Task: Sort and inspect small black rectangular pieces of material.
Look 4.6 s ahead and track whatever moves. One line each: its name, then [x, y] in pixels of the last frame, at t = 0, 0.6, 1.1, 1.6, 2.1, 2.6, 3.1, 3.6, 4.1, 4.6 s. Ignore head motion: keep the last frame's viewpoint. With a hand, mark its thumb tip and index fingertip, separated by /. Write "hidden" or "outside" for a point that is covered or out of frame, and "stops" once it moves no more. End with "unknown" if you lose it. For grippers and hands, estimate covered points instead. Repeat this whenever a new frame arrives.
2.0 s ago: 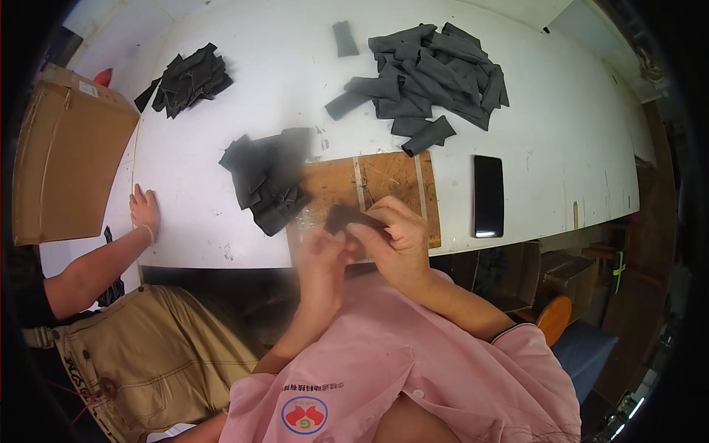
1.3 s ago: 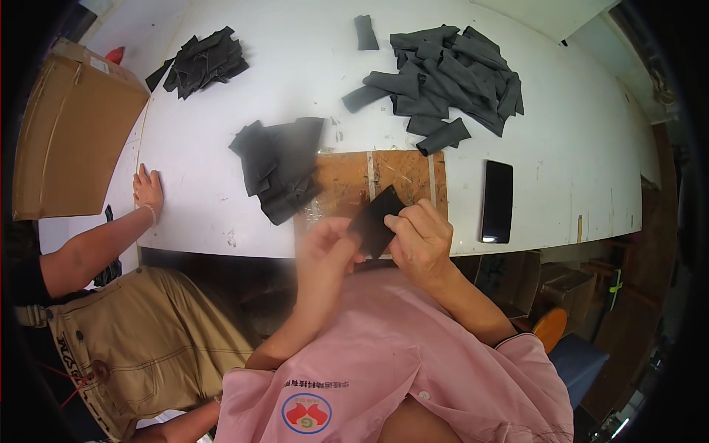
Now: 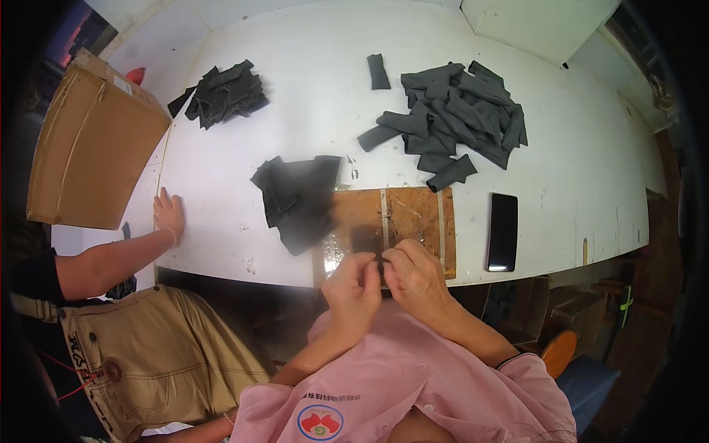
black fabric sleeve: [368, 244] [379, 245] [391, 291] [380, 272] [371, 234] [374, 235] [379, 236] [365, 228] [384, 230] [394, 243]
left hand: [374, 262]/[372, 258] [376, 258]/[374, 241] [381, 308]/[404, 262] [369, 261]/[362, 254] [342, 225]/[363, 204] [350, 227]/[359, 210] [368, 234]/[360, 210] [364, 241]/[361, 236] [395, 235]/[390, 225] [396, 244]/[398, 236]
right hand: [391, 268]/[389, 257] [395, 257]/[395, 264] [403, 260]/[399, 271] [381, 256]/[394, 250] [383, 214]/[386, 232] [380, 215]/[383, 228] [380, 212]/[382, 223] [377, 246]/[389, 233] [385, 240]/[387, 231] [380, 246]/[381, 233]

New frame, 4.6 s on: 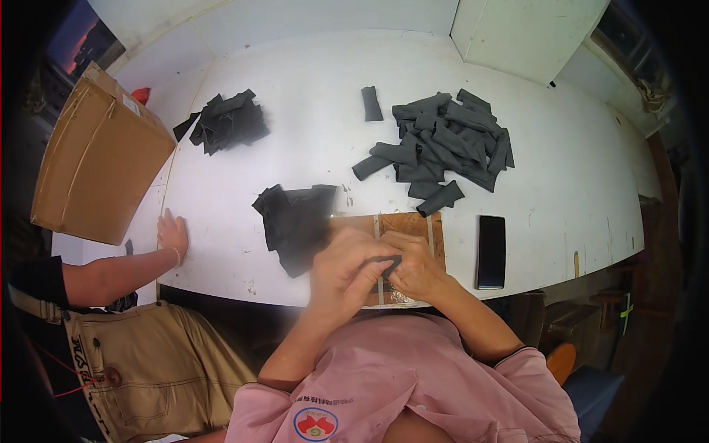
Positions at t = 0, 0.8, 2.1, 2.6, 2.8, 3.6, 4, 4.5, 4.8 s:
black fabric sleeve: [385, 264] [358, 253] hidden hidden hidden hidden hidden hidden hidden
black fabric sleeve: hidden hidden hidden [275, 209] [255, 213] [381, 282] [397, 279] [393, 286] [390, 287]
left hand: [387, 263]/[388, 256] [340, 251]/[343, 245] [270, 212]/[269, 223] [268, 221]/[263, 231] [254, 226]/[266, 238] [371, 289]/[383, 297] [380, 291]/[382, 290] [391, 285]/[387, 288] [382, 293]/[381, 293]
right hand: [374, 267]/[375, 255] [367, 263]/[382, 259] [373, 290]/[382, 300] [365, 301]/[376, 307] [364, 303]/[373, 309] [387, 283]/[387, 278] [397, 280]/[410, 286] [406, 293]/[412, 290] [406, 297]/[414, 296]

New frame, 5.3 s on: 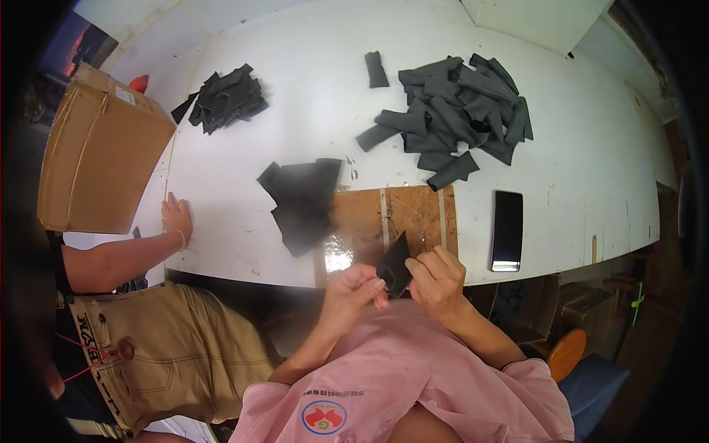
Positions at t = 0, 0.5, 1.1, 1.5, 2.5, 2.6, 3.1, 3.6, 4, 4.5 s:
black fabric sleeve: [395, 267] [392, 261] [383, 274] [386, 272] [403, 271] [403, 270] [396, 267] [386, 266] [389, 279] [367, 253]
right hand: [420, 278]/[413, 263] [412, 276]/[409, 265] [402, 285]/[403, 278] [401, 285]/[404, 280] [414, 284]/[407, 273] [415, 279]/[407, 270] [416, 275]/[411, 259] [367, 323]/[363, 302] [381, 295]/[395, 274] [391, 279]/[391, 271]

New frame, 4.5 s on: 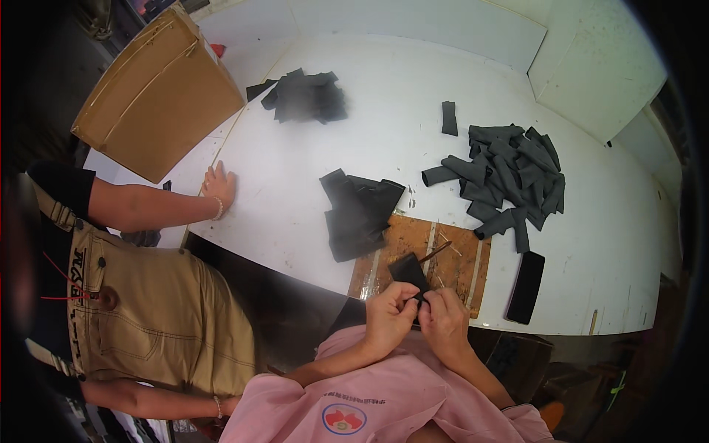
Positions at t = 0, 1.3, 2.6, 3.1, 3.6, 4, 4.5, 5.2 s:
black fabric sleeve: [410, 276] [440, 313] [432, 235] [424, 215] [431, 248] [431, 245] [425, 252] [430, 241]
left hand: [415, 298]/[413, 293] [434, 324]/[446, 297] [406, 228]/[427, 206] [402, 205]/[405, 200] [410, 251]/[429, 228] [419, 246]/[422, 224] [408, 243]/[418, 234] [419, 245]/[421, 221]
right hand: [425, 304]/[428, 297] [454, 304]/[451, 306] [451, 220]/[444, 233] [443, 211]/[443, 235] [448, 228]/[437, 242] [435, 232]/[431, 246] [434, 234]/[431, 251] [440, 235]/[434, 246]

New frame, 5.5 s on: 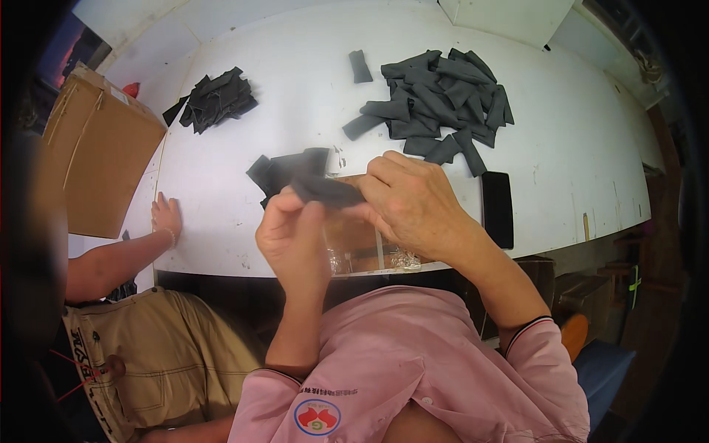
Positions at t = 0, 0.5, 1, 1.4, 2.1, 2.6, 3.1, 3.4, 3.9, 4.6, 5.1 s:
black fabric sleeve: [328, 192] [361, 195] [372, 196] [368, 196] [357, 199] hidden hidden hidden hidden hidden hidden
black fabric sleeve: hidden hidden hidden hidden hidden [262, 172] [222, 148] [290, 223] [366, 239] [379, 251] [382, 255]
left hand: [323, 204]/[317, 200] [381, 197]/[369, 188] [383, 193]/[368, 199] [360, 196]/[352, 172] [350, 194]/[349, 183] [254, 166]/[242, 170] [204, 161]/[190, 158] [268, 238]/[264, 225] [333, 250]/[324, 235] [362, 253]/[366, 257] [369, 248]/[369, 248]
right hand: [354, 212]/[372, 189] [364, 206]/[375, 199] [365, 214]/[375, 210] [359, 215]/[375, 207] [367, 216]/[384, 210] [461, 118]/[440, 134] [377, 250]/[377, 257] [337, 269]/[335, 254] [368, 238]/[380, 238] [402, 250]/[406, 252] [390, 282]/[404, 255]

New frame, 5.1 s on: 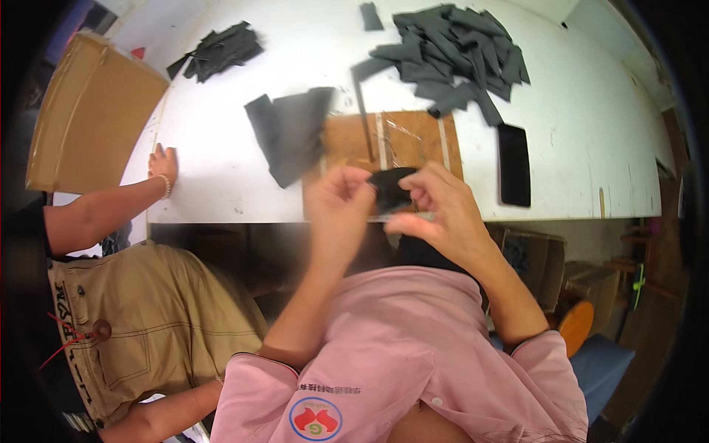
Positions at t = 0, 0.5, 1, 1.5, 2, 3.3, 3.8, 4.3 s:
black fabric sleeve: [391, 189] [387, 172] [391, 177] [392, 187] [383, 162] [378, 120] [377, 112] [361, 116]
left hand: [375, 182]/[376, 181] [398, 188]/[398, 184] [393, 199]/[388, 180] [385, 207]/[381, 175] [381, 174]/[374, 149] [360, 119]/[360, 100] [357, 111]/[356, 87] [349, 111]/[348, 93]
right hand: [399, 222]/[417, 192] [416, 196]/[416, 187] [410, 195]/[408, 191] [405, 183]/[405, 191] [394, 153]/[400, 154] [370, 102]/[376, 121] [388, 103]/[394, 104] [367, 144]/[391, 140]

